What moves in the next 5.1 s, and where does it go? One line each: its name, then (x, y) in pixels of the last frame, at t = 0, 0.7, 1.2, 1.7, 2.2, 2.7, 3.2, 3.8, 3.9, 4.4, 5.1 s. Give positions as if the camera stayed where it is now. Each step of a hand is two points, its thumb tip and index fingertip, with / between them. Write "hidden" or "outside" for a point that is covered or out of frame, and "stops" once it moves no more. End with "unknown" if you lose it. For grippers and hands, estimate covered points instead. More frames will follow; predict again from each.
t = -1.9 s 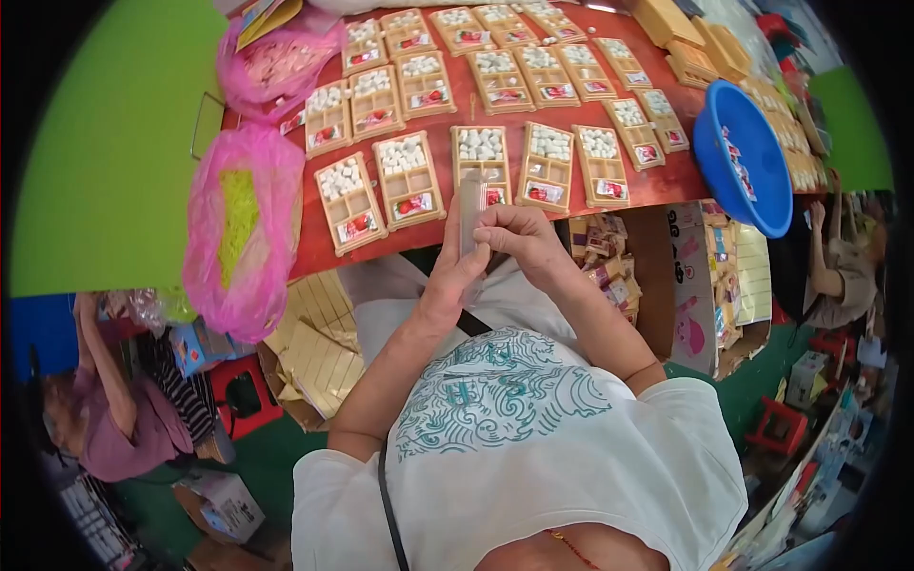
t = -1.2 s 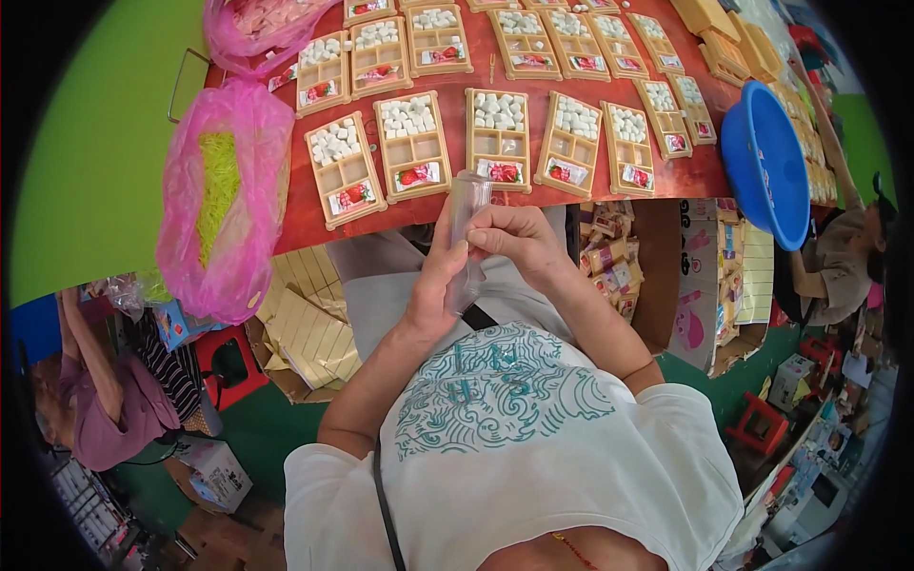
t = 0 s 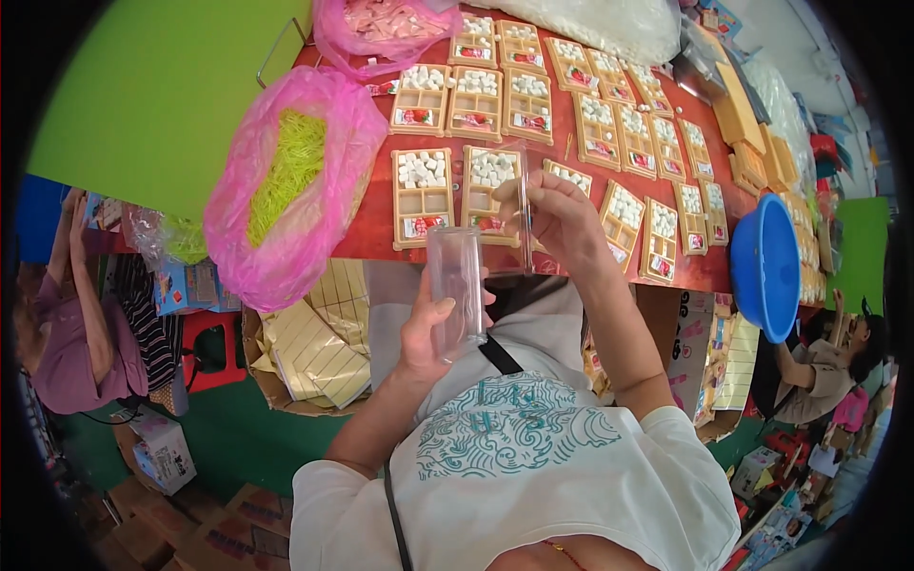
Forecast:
stack of clear plastic lids: (456, 293) (442, 272) (430, 280) (423, 282) (404, 283) (390, 273) (373, 277) (504, 290) (542, 284) (623, 275) (620, 281)
clear plastic lid: (524, 207) (493, 190) stops
clear plastic lid: hidden hidden hidden hidden (430, 264) (427, 186) stops
left hand: (447, 305)/(457, 252) (448, 281)/(432, 225) (437, 288)/(418, 228) (429, 293)/(415, 233) (403, 295)/(399, 238) (382, 283)/(380, 238) (364, 280)/(365, 240) (462, 270)/(532, 270) (498, 267)/(559, 271) (589, 286)/(599, 269) (613, 298)/(611, 304)
right hand: (535, 181)/(516, 189) (476, 242)/(471, 238) (434, 269)/(432, 275) (429, 273)/(427, 281) (442, 223)/(436, 231) (458, 165)/(459, 179) (437, 203)/(430, 185) (561, 256)/(479, 195) (592, 254)/(528, 188) (659, 259)/(644, 204) (634, 248)/(629, 212)

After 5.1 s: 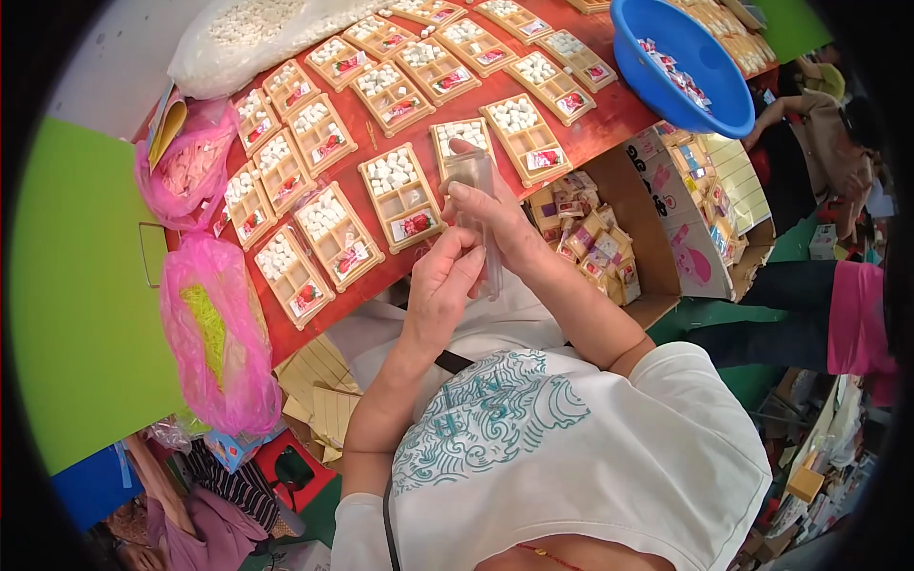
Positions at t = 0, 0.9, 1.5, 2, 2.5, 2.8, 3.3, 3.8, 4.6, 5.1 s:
stack of clear plastic lids: (478, 226) (436, 246) (509, 276) (546, 288) (527, 282) (515, 286) (528, 286) (518, 285) (522, 269) (521, 276)
left hand: (477, 250)/(485, 254) (426, 259)/(447, 263) (502, 280)/(522, 276) (539, 292)/(551, 291) (530, 289)/(539, 290) (494, 299)/(504, 301) (387, 179)/(391, 185) (353, 202)/(355, 190) (521, 286)/(523, 284) (527, 290)/(530, 299)
right hand: (454, 190)/(456, 147) (405, 210)/(417, 179) (495, 243)/(486, 200) (552, 259)/(522, 214) (524, 258)/(512, 206) (512, 271)/(496, 216) (537, 253)/(502, 224) (525, 253)/(493, 222) (534, 228)/(502, 203) (525, 237)/(500, 213)

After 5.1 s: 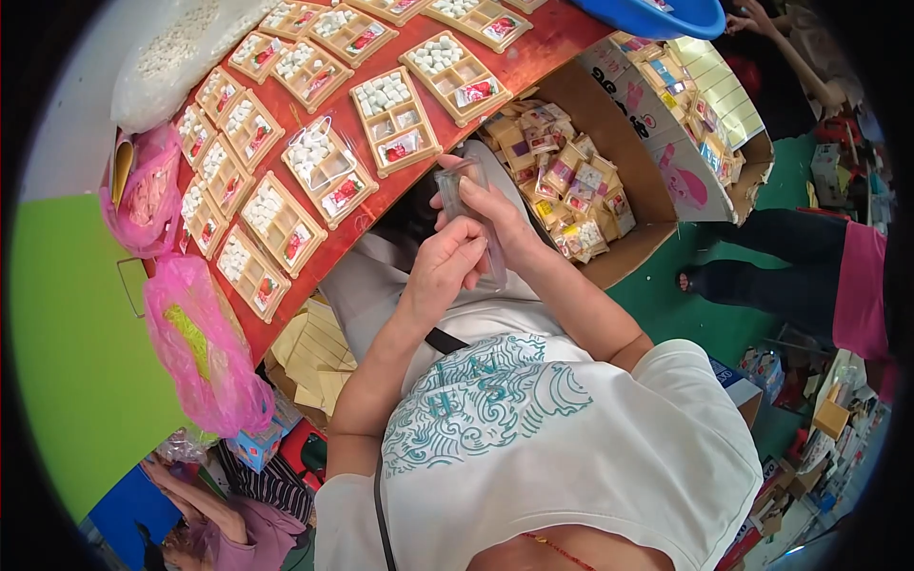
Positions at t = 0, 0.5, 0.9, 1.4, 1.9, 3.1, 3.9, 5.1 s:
stack of clear plastic lids: (473, 224) (474, 223) (497, 215) (494, 214) (500, 196) (499, 201) (471, 217) (474, 247)
left hand: (479, 239)/(486, 248) (453, 234)/(460, 244) (363, 108)/(374, 117) (339, 136)/(355, 129) (516, 225)/(512, 217) (513, 214)/(516, 230) (427, 186)/(454, 187) (437, 209)/(453, 217)
right hand: (466, 180)/(443, 160) (476, 180)/(451, 156) (506, 168)/(471, 152) (502, 168)/(467, 147) (517, 146)/(479, 131) (518, 156)/(491, 134) (452, 202)/(429, 148) (443, 232)/(422, 183)

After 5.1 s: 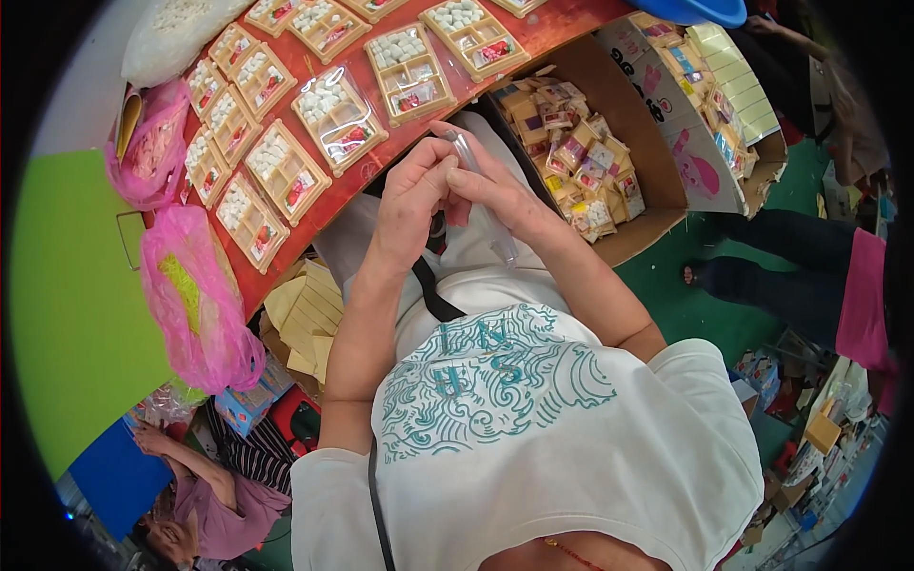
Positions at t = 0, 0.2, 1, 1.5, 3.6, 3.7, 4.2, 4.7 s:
stack of clear plastic lids: (483, 197) (478, 196) (523, 170) (545, 130) (545, 79) stops
clear plastic lid: hidden hidden (453, 62) (466, 19) hidden hidden hidden hidden
left hand: (448, 155)/(463, 165) (446, 154)/(460, 163) (409, 61)/(426, 64) (416, 4)/(422, 8) (477, 7)/outside (474, 7)/outside (472, 2)/outside outside
right hand: (452, 174)/(433, 133) (449, 170)/(431, 134) (533, 134)/(500, 119) (556, 100)/(529, 80) (517, 85)/(536, 38) (519, 86)/(537, 39) (520, 91)/(536, 43) (517, 99)/(534, 44)

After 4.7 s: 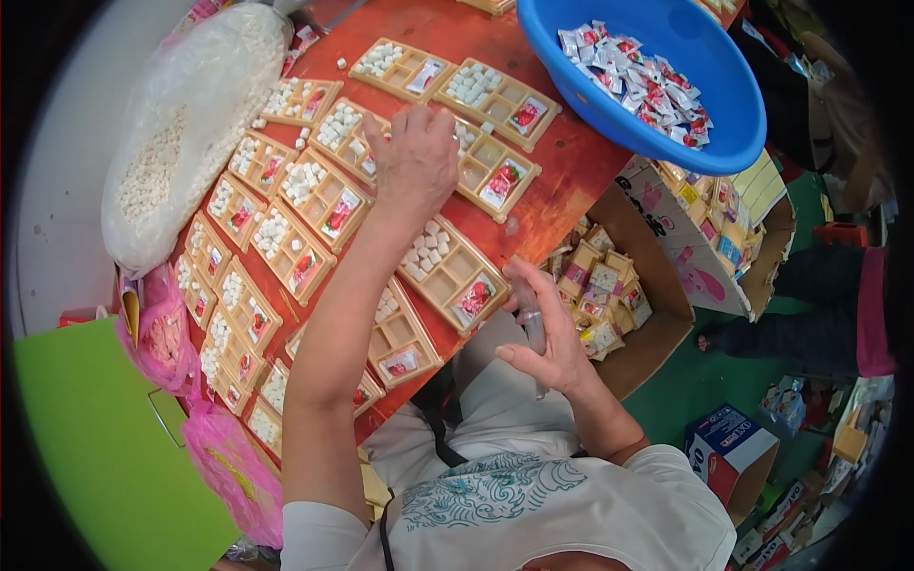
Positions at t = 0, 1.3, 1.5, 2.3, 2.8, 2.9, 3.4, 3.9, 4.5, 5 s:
stack of clear plastic lids: (531, 325) (551, 348) (550, 352) (556, 347) (535, 301) (526, 304) (524, 301) (545, 301) (571, 198) (542, 129)
clear plastic lid: hidden hidden hidden hidden (470, 338) (461, 329) (440, 310) (434, 313) (466, 166) (422, 213)
left hand: (450, 136)/(444, 129) (559, 377)/(564, 381) (558, 379)/(560, 383) (524, 378)/(528, 383) (441, 332)/(456, 332) (438, 326)/(452, 326) (439, 330)/(453, 326) (418, 321)/(435, 322) (459, 153)/(465, 163) (396, 200)/(409, 208)
right hand: (502, 355)/(518, 259) (574, 317)/(547, 275) (576, 317)/(542, 281) (567, 325)/(558, 273) (515, 288)/(506, 200) (505, 293)/(494, 210) (508, 299)/(499, 209) (541, 293)/(528, 204) (565, 156)/(568, 101) (502, 141)/(526, 44)

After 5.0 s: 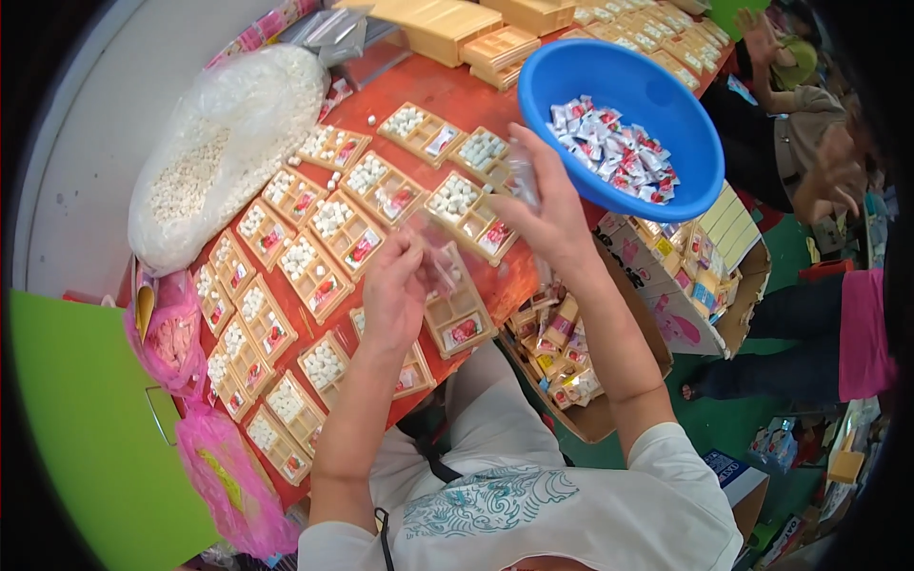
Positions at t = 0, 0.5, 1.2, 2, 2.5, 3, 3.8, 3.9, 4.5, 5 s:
stack of clear plastic lids: (526, 193) (585, 109) (592, 147) stops
clear plastic lid: (431, 254) (438, 271) (409, 276) (433, 267) (467, 221) (468, 213) (476, 218) (477, 219) (472, 225) (480, 227)
left hand: (413, 242)/(422, 249) (430, 280)/(436, 282) (424, 292)/(443, 289) (370, 286)/(378, 269) (414, 233)/(404, 203) (442, 248)/(441, 216) (455, 243)/(459, 214) (457, 245)/(461, 216) (472, 250)/(473, 216) (473, 251)/(475, 216)
right hand: (495, 201)/(517, 127) (565, 115)/(597, 91) (444, 314)/(429, 273) (488, 274)/(474, 260) (542, 221)/(532, 195) (491, 250)/(476, 225) (485, 256)/(475, 224) (484, 268)/(475, 235) (501, 228)/(491, 208) (499, 184)/(495, 178)

